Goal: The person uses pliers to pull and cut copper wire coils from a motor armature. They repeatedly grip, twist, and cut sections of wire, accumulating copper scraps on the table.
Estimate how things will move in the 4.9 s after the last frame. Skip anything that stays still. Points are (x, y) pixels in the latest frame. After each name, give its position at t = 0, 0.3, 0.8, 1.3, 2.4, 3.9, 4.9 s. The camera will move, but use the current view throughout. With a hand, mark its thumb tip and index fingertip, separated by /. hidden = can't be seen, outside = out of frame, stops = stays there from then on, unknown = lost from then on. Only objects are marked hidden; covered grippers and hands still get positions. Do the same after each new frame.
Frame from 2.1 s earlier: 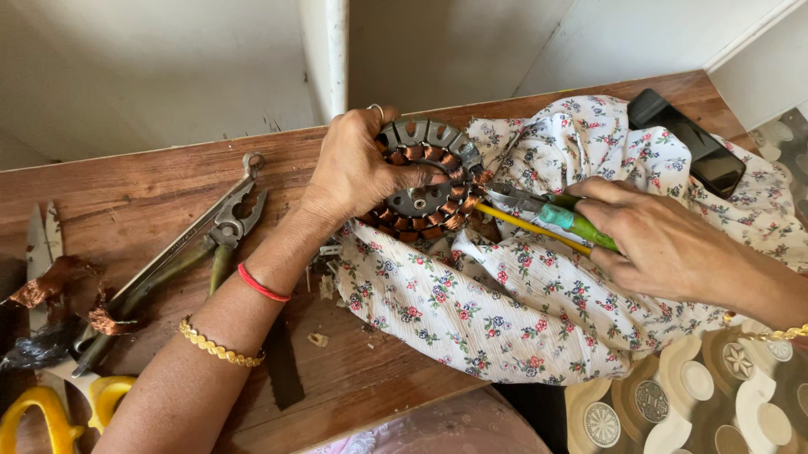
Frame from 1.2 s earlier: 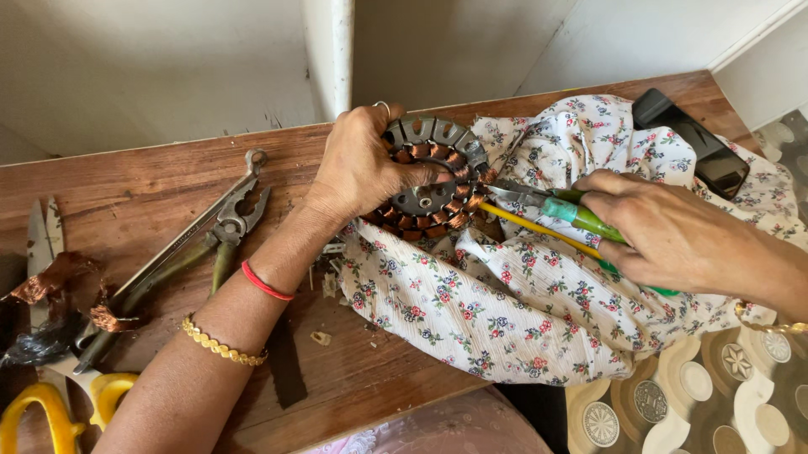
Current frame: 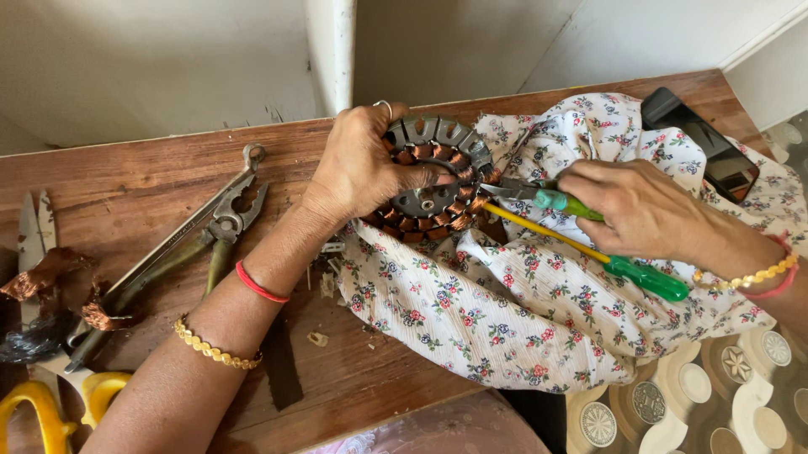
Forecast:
round motor armature with copper coils: (429, 178) (430, 177) (429, 181) (401, 173) (400, 170) (410, 167) (411, 170)
green-handled cutting pliers with teal collar: (550, 198) (550, 204) (547, 210) (568, 168) (474, 158) (489, 147) (511, 142)
left hand: (445, 180)/(433, 138) (445, 179)/(434, 136) (440, 186)/(433, 148) (409, 172)/(395, 144) (382, 153)/(352, 82) (428, 218)/(401, 128) (429, 224)/(401, 139)
right hand: (578, 214)/(572, 192) (557, 232)/(566, 189) (536, 240)/(539, 207) (590, 194)/(602, 177) (458, 187)/(473, 169) (507, 146)/(528, 115) (600, 150)/(588, 107)

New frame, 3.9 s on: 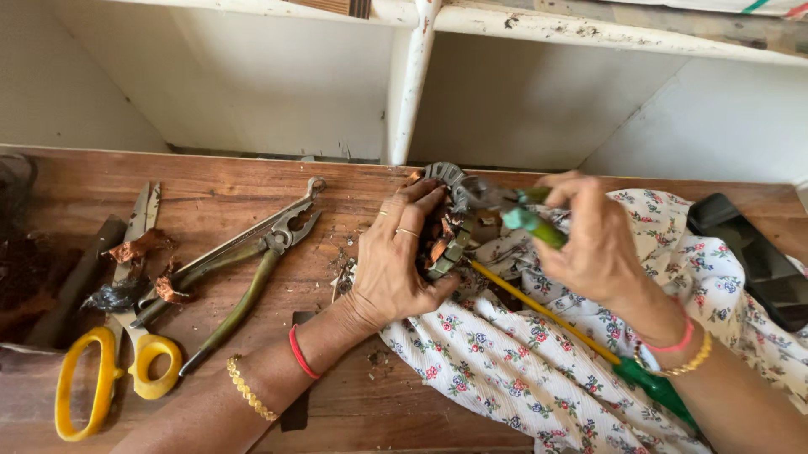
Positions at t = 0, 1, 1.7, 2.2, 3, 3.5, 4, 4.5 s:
green-handled cutting pliers with teal collar: (520, 212) (537, 213) (525, 206) (526, 189) (558, 226) (561, 244) (524, 232) (515, 214)
left hand: (450, 268)/(437, 185) (451, 273)/(437, 194) (453, 266)/(427, 209) (451, 265)/(429, 211) (452, 266)/(427, 208) (457, 259)/(426, 205) (466, 251)/(425, 202) (452, 256)/(423, 189)
right hand: (538, 214)/(560, 190) (620, 236)/(614, 195) (620, 223)/(621, 201) (627, 214)/(614, 185) (672, 264)/(627, 209) (666, 311)/(644, 240) (624, 281)/(641, 251) (576, 229)/(582, 193)

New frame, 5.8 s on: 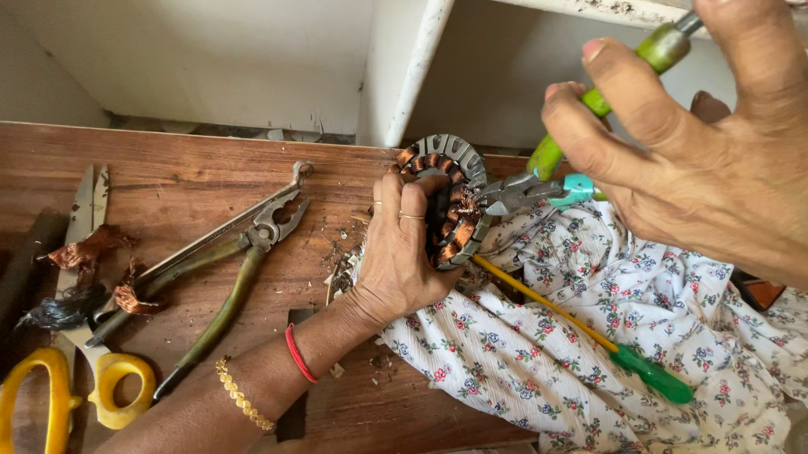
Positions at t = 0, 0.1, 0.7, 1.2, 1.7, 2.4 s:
green-handled cutting pliers with teal collar: (554, 179) (549, 178) (527, 178) (517, 185) (545, 199) (568, 193)
right hand: (615, 150)/(607, 97) (621, 138)/(602, 94) (642, 155)/(614, 113) (635, 172)/(595, 126) (613, 209)/(635, 183) (580, 238)/(553, 208)

